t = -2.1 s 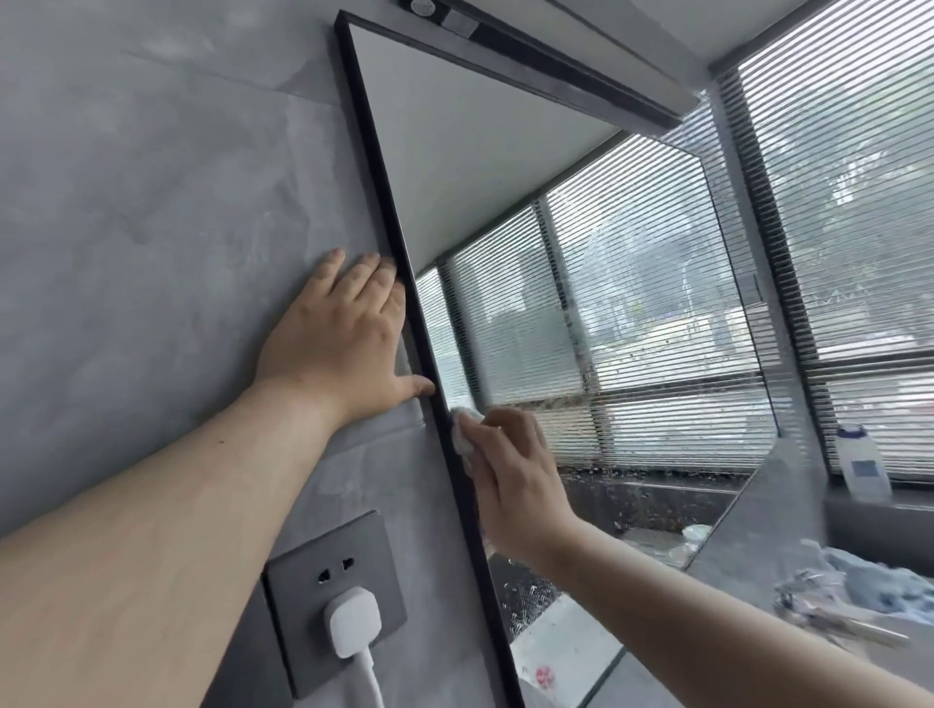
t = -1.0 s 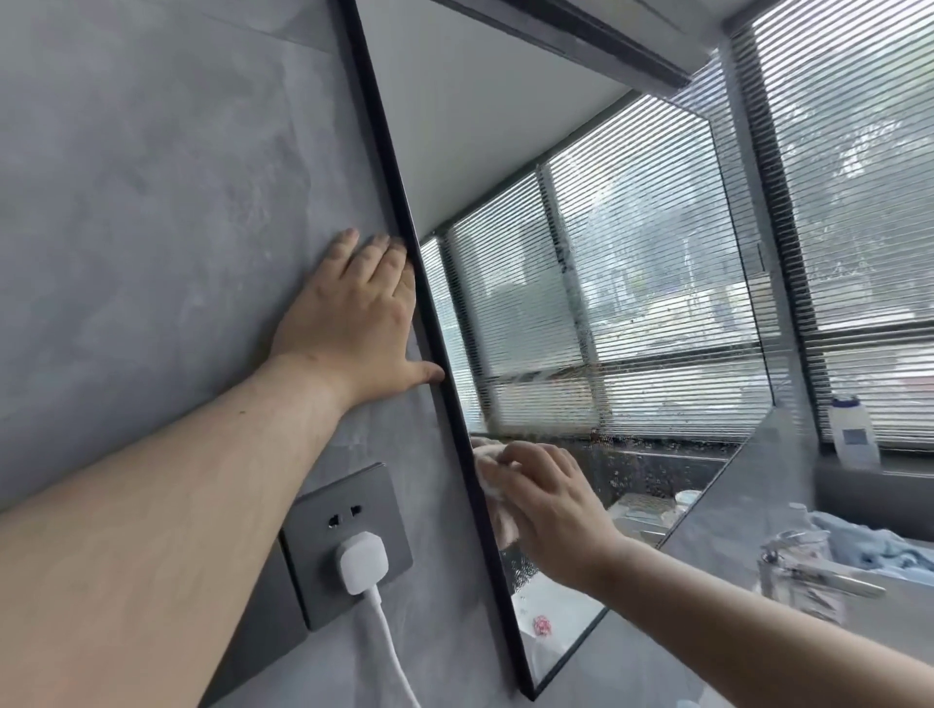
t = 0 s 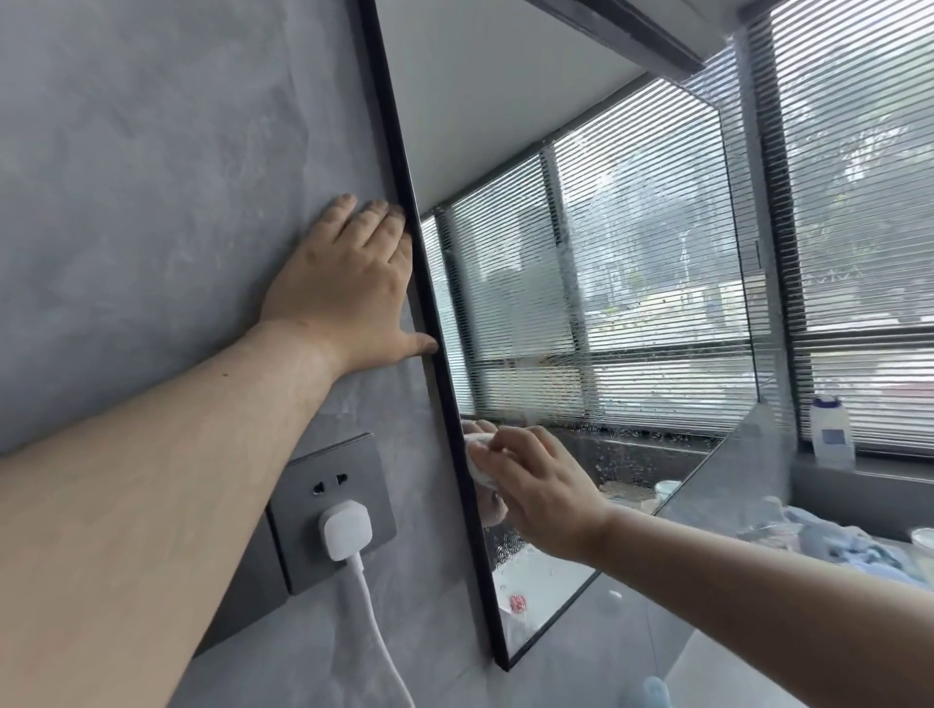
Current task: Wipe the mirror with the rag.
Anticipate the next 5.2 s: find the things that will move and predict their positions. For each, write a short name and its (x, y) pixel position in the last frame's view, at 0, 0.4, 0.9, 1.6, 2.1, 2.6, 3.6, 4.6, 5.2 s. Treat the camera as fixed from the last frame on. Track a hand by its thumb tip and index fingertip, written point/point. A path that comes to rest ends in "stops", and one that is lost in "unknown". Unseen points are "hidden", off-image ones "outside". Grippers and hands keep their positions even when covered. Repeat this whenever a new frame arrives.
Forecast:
small light gray rag: (480, 455) (443, 319) (455, 372) (449, 199) (414, 165) (452, 285) (401, 131) outside (444, 144)
left hand: (444, 340)/(397, 221) (443, 339)/(395, 222) (443, 339)/(395, 224) (431, 309)/(396, 243) (415, 251)/(372, 118) (416, 242)/(370, 108) (409, 229)/(361, 171) (417, 189)/(379, 94) (422, 190)/(384, 49)
right hand: (500, 474)/(476, 438) (459, 330)/(447, 294) (468, 378)/(456, 343) (452, 190)/(444, 178) (423, 165)/(412, 135) (460, 291)/(457, 264) (404, 116)/(394, 96) outside (446, 133)/(426, 103)

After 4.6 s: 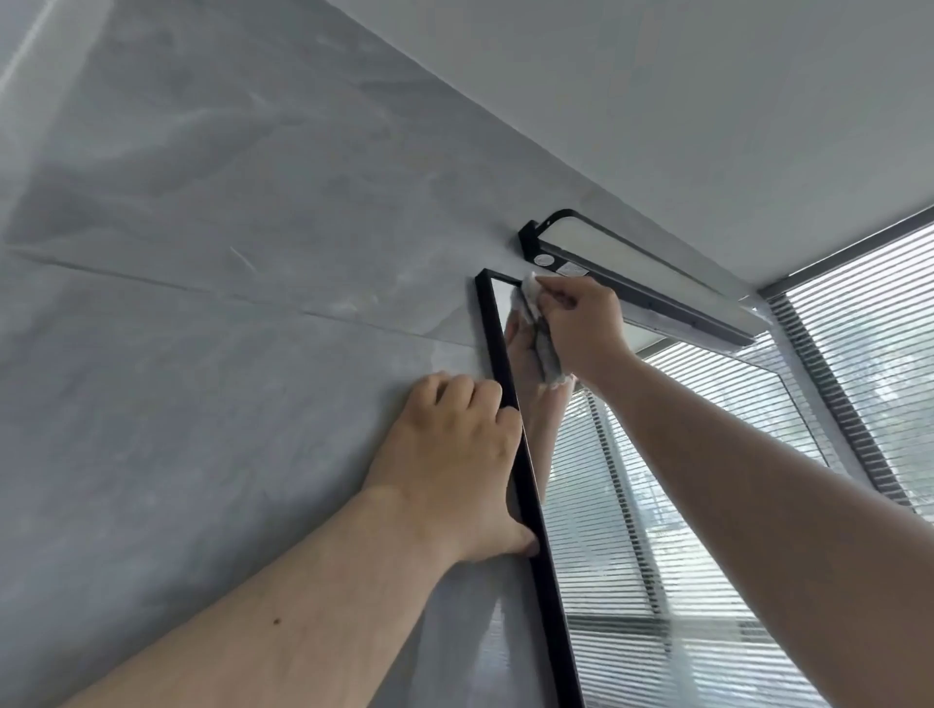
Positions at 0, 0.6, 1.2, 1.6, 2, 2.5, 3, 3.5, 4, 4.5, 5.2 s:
small light gray rag: (540, 324) (567, 464) (523, 330) (533, 408) (556, 510) (628, 409) (540, 385) (547, 495) (503, 309) (528, 425) (523, 326)
left hand: (553, 534)/(508, 425) (559, 536)/(515, 386) (557, 531)/(512, 391) (558, 533)/(513, 394) (561, 540)/(515, 396) (559, 533)/(516, 386) (564, 532)/(519, 385) (560, 535)/(520, 390) (561, 534)/(516, 391) stops
right hand: (539, 291)/(530, 277) (567, 451)/(549, 426) (526, 313)/(514, 294) (536, 399)/(522, 372) (561, 493)/(543, 469) (633, 385)/(616, 382) (556, 381)/(538, 363) (553, 498)/(541, 480) (502, 292)/(500, 280) (542, 428)/(520, 399) (530, 326)/(519, 309)

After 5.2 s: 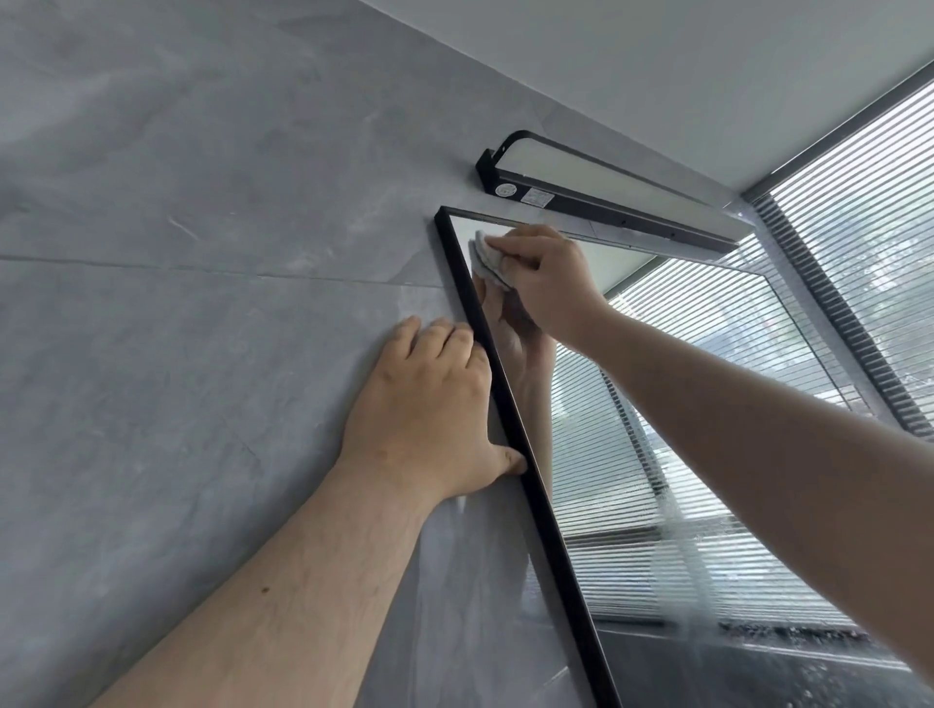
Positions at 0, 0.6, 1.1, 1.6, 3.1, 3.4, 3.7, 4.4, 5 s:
small light gray rag: (490, 260) (564, 436) (564, 287) (563, 316) (599, 544) (542, 434) (516, 379) (605, 498) (650, 536)
left hand: (542, 451)/(484, 327) (542, 457)/(483, 334) (545, 449)/(486, 321) (543, 451)/(486, 324) (535, 462)/(475, 346) (537, 462)/(477, 346) (539, 462)/(475, 348) (522, 454)/(483, 381) (547, 494)/(496, 377)
right hand: (496, 258)/(484, 243) (582, 449)/(565, 418) (574, 287)/(562, 272) (571, 321)/(558, 297) (614, 583)/(575, 548) (556, 441)/(522, 417) (529, 381)/(504, 353) (624, 500)/(603, 477) (652, 504)/(635, 487)

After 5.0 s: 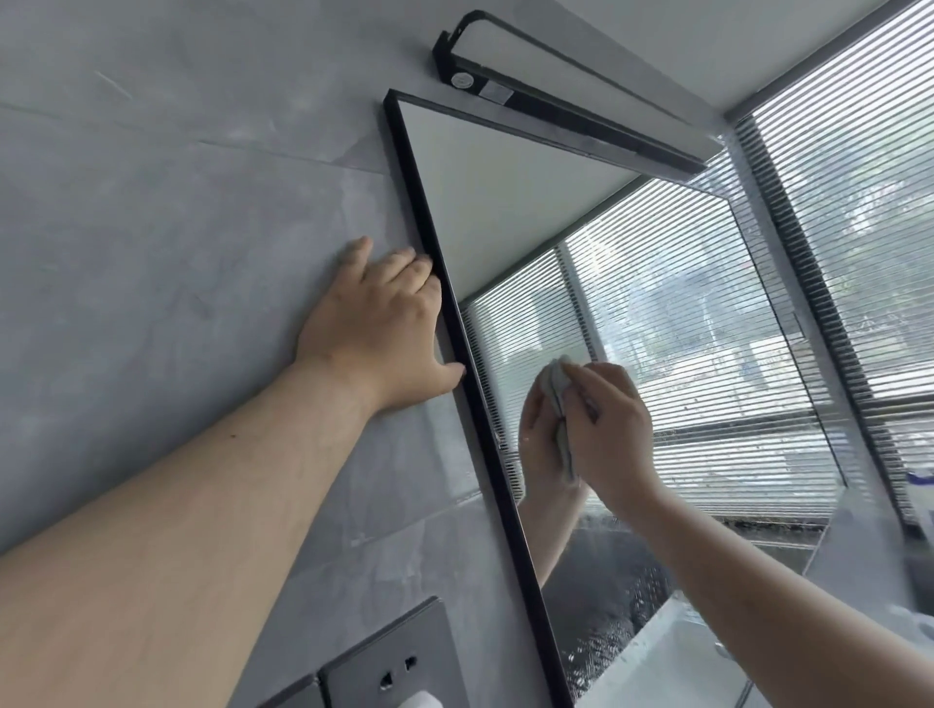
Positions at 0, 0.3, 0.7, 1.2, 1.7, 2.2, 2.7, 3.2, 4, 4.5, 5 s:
small light gray rag: (563, 404) (518, 486) (473, 342) (526, 465) (595, 439) (559, 488) (563, 496) (594, 480) (554, 593) (506, 437) (552, 601)
left hand: (473, 362)/(436, 263) (482, 385)/(433, 266) (480, 382)/(436, 265) (480, 403)/(443, 306) (496, 428)/(447, 305) (495, 432)/(443, 321) (492, 432)/(443, 320) (489, 428)/(440, 325) (482, 432)/(441, 341) (493, 476)/(452, 370) (500, 478)/(455, 371)
right hand: (567, 379)/(556, 366) (535, 494)/(514, 470) (485, 355)/(469, 330) (546, 460)/(525, 437) (605, 409)/(591, 404) (571, 471)/(557, 465) (564, 481)/(555, 472) (598, 452)/(591, 451) (570, 602)/(551, 581) (522, 449)/(504, 419) (568, 603)/(549, 584)

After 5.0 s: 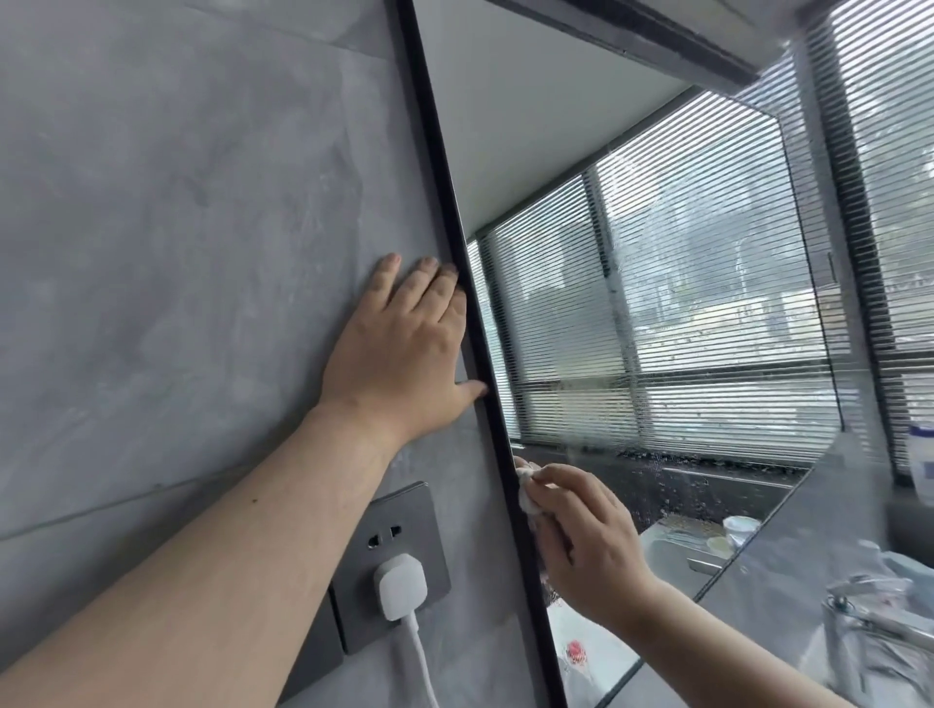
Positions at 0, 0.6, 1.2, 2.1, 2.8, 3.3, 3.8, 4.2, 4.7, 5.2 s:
small light gray rag: (528, 492) (557, 487) (522, 438) (527, 472) (556, 527) (583, 688) (552, 498) (600, 665) (547, 458) (542, 456)
left hand: (490, 382)/(454, 279) (490, 379)/(452, 274) (497, 402)/(456, 288) (512, 446)/(465, 318) (511, 447)/(465, 323) stops
right hand: (542, 495)/(527, 478) (565, 484)/(555, 468) (537, 427)/(527, 410) (537, 486)/(530, 474) (561, 538)/(562, 542) (582, 697)/(585, 703) (556, 505)/(550, 504) (599, 664)/(598, 673) (550, 445)/(544, 439) (545, 465)/(546, 447)

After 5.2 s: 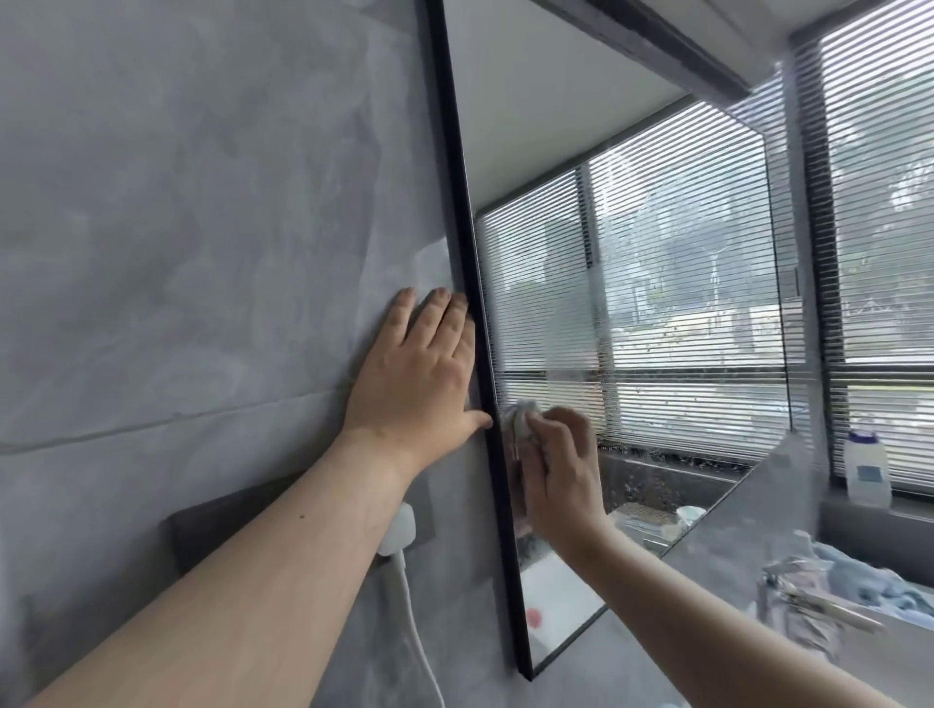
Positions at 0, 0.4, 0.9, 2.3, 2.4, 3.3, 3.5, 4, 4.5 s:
small light gray rag: (525, 426) (536, 582) (514, 435) (502, 322) (491, 287) (494, 301) (479, 210) (491, 254) (469, 92)
left hand: (500, 411)/(465, 301) (498, 415)/(462, 308) (488, 417)/(453, 314) (477, 361)/(448, 226) (474, 335)/(442, 184) (491, 282)/(452, 126) stops
right hand: (528, 434)/(529, 419) (534, 595)/(533, 571) (518, 443)/(519, 426) (507, 334)/(511, 305) (501, 298)/(499, 267) (514, 301)/(500, 274) (494, 213)/(482, 181) (499, 260)/(497, 227) (475, 92)/(473, 63)

